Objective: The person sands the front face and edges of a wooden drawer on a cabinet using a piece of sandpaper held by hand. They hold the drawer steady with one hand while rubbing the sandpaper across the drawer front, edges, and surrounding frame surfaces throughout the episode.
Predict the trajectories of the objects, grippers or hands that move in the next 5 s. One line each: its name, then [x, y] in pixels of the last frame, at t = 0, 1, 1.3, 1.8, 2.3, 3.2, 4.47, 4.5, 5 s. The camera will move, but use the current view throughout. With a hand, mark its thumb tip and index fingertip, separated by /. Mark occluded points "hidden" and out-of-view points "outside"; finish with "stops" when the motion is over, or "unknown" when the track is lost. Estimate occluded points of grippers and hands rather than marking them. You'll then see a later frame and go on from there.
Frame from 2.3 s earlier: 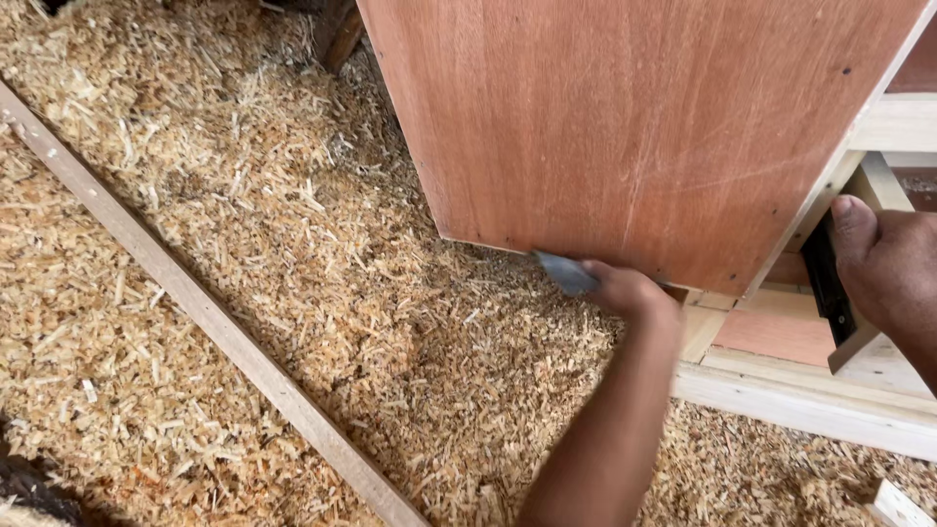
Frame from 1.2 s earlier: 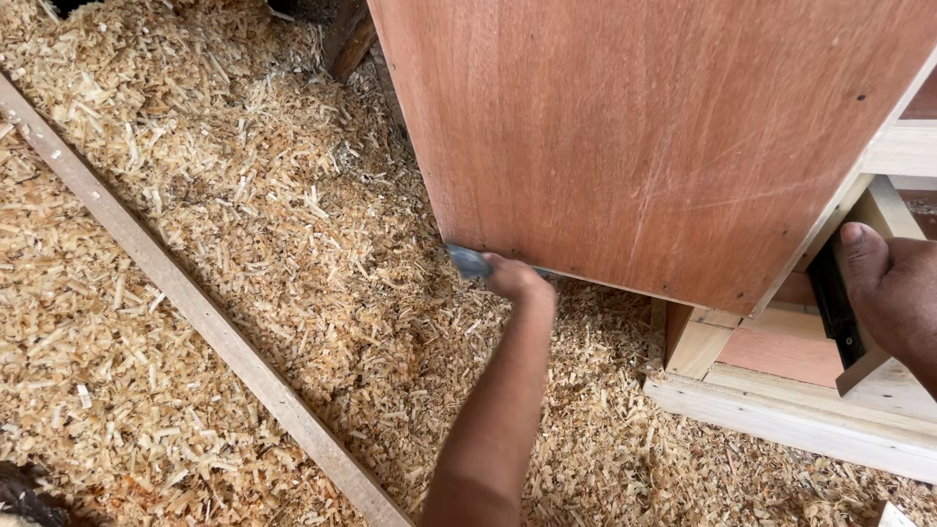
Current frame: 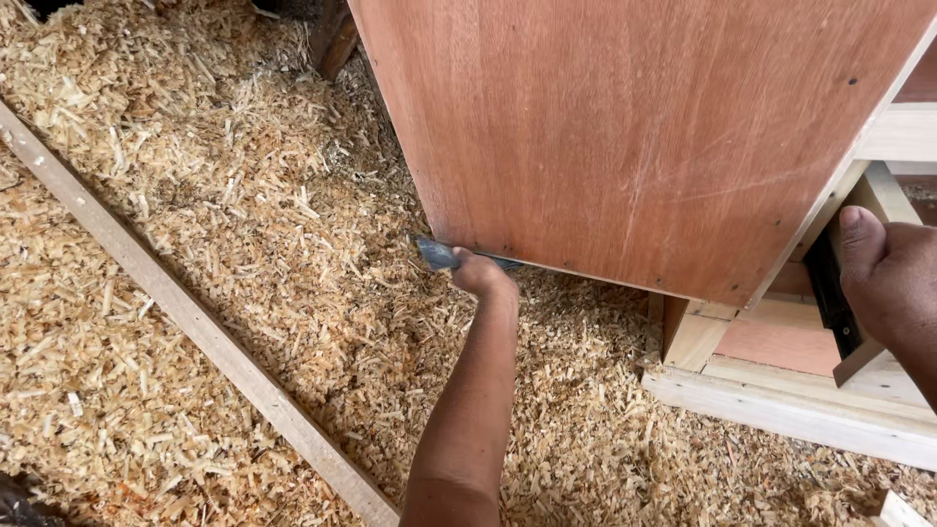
dark grey sandpaper sheet: [441, 255] [485, 262] [446, 253] [526, 273] [559, 278] [895, 349] outside outside outside
left hand: [449, 244]/[456, 240] [485, 248]/[497, 246] [450, 238]/[469, 230] [548, 254]/[573, 243] [574, 265]/[592, 262] [925, 369]/[882, 308] outside outside outside
right hand: [852, 215]/[855, 275] [755, 218]/[722, 160] [750, 222]/[720, 169] [891, 234]/[876, 157] outside outside outside stops

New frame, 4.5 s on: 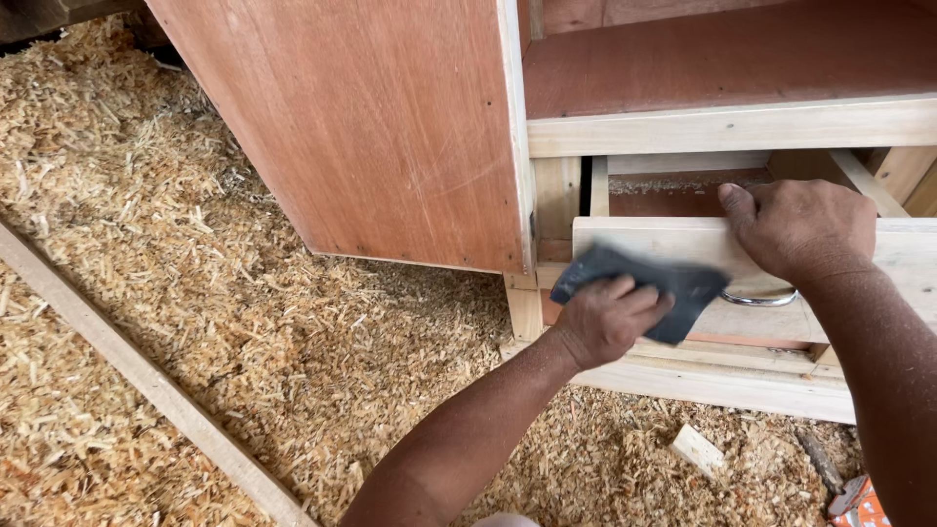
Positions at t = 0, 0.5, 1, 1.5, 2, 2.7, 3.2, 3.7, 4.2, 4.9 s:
dark grey sandpaper sheet: [641, 288] [627, 313] [603, 291] [582, 269] [563, 251] [575, 305] [575, 288] [570, 269] [559, 235] [611, 316]
left hand: [647, 315]/[668, 294] [639, 332]/[645, 327] [610, 308]/[624, 301] [596, 302]/[604, 285] [585, 297]/[584, 276] [587, 318]/[603, 307] [590, 301]/[605, 292] [591, 311]/[594, 286] [583, 277]/[586, 255] [621, 319]/[640, 315]
right hand: [727, 197]/[746, 214] [725, 195]/[746, 212] [723, 191]/[747, 214] [720, 194]/[753, 227] [722, 193]/[764, 238] [728, 189]/[765, 237] [728, 190]/[767, 240] [729, 190]/[767, 242] [728, 186]/[763, 231] [724, 185]/[758, 233]

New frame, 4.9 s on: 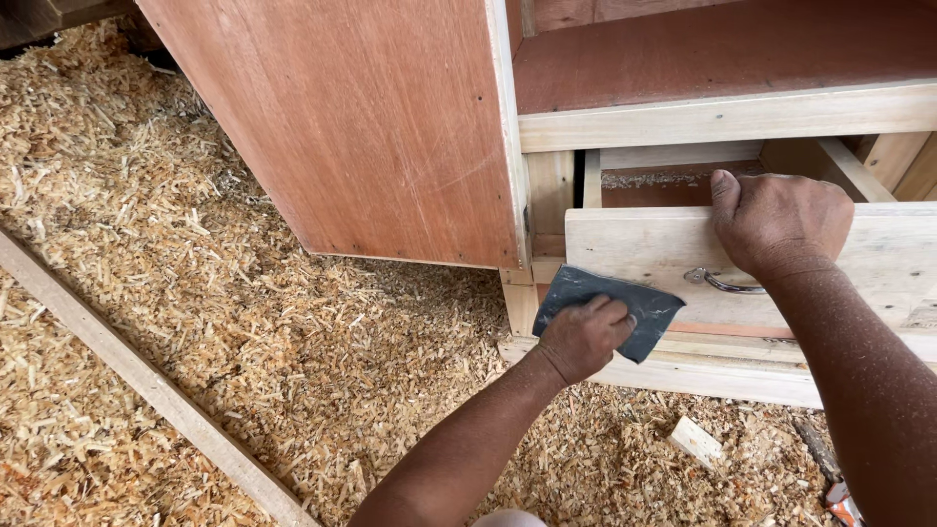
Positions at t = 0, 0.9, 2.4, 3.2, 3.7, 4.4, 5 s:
dark grey sandpaper sheet: [608, 310] [620, 289] [580, 252] [564, 237] [563, 258] [566, 295] [556, 244]
left hand: [618, 314]/[637, 309] [624, 299]/[645, 292] [608, 284]/[609, 260] [586, 276]/[592, 253] [589, 301]/[589, 268] [579, 303]/[591, 296] [562, 282]/[575, 263]

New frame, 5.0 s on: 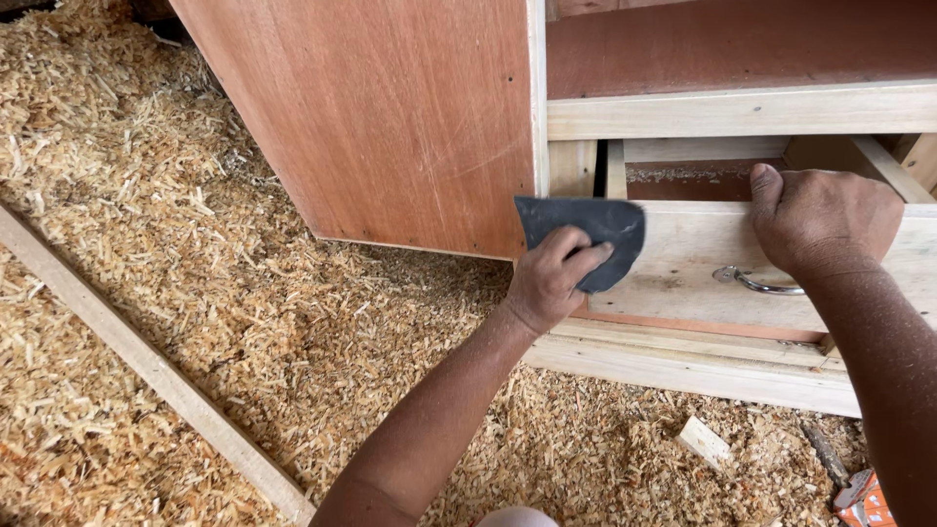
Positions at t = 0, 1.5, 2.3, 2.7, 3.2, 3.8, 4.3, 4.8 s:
dark grey sandpaper sheet: [580, 240] [636, 298] [637, 301] [643, 309] [641, 294] [602, 248] [585, 276] [576, 295]
left hand: [584, 279]/[600, 260] [663, 303]/[678, 294] [659, 303]/[673, 298] [671, 314]/[683, 307] [668, 310]/[677, 300] [638, 278]/[646, 255] [613, 293]/[625, 277] [603, 300]/[619, 284]

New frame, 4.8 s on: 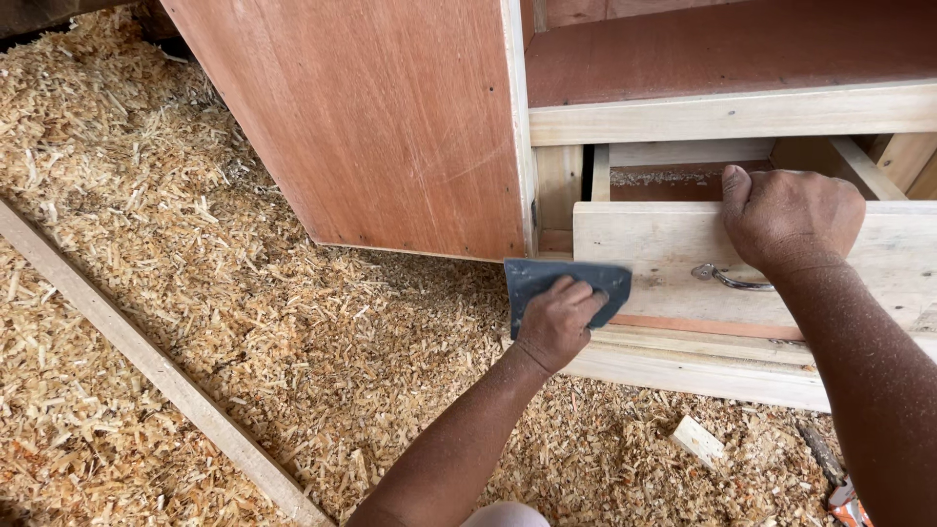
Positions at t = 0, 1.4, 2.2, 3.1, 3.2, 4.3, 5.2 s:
dark grey sandpaper sheet: [565, 296] [573, 309] [619, 298] [620, 292] [614, 257] [619, 292] [612, 284]
left hand: [591, 301]/[606, 285] [597, 315]/[614, 303] [646, 303]/[659, 292] [649, 297]/[658, 286] [648, 289]/[656, 274] [644, 308]/[655, 296] [638, 297]/[649, 287]

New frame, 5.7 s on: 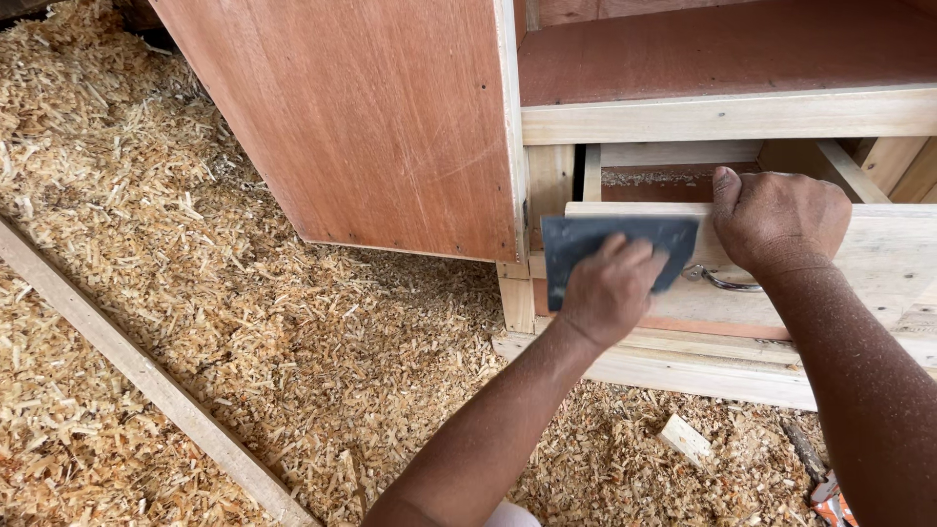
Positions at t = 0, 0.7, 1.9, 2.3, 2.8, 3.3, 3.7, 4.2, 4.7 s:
dark grey sandpaper sheet: [618, 256] [591, 302] [558, 286] [550, 278] [547, 306] [579, 300] [606, 305] [606, 243] [608, 258]
left hand: [649, 283]/[656, 273] [623, 307]/[632, 301] [585, 299]/[597, 279] [575, 293]/[589, 274] [574, 308]/[587, 298] [607, 305]/[621, 290] [634, 310]/[646, 299] [645, 277]/[650, 262] [638, 294]/[648, 274]

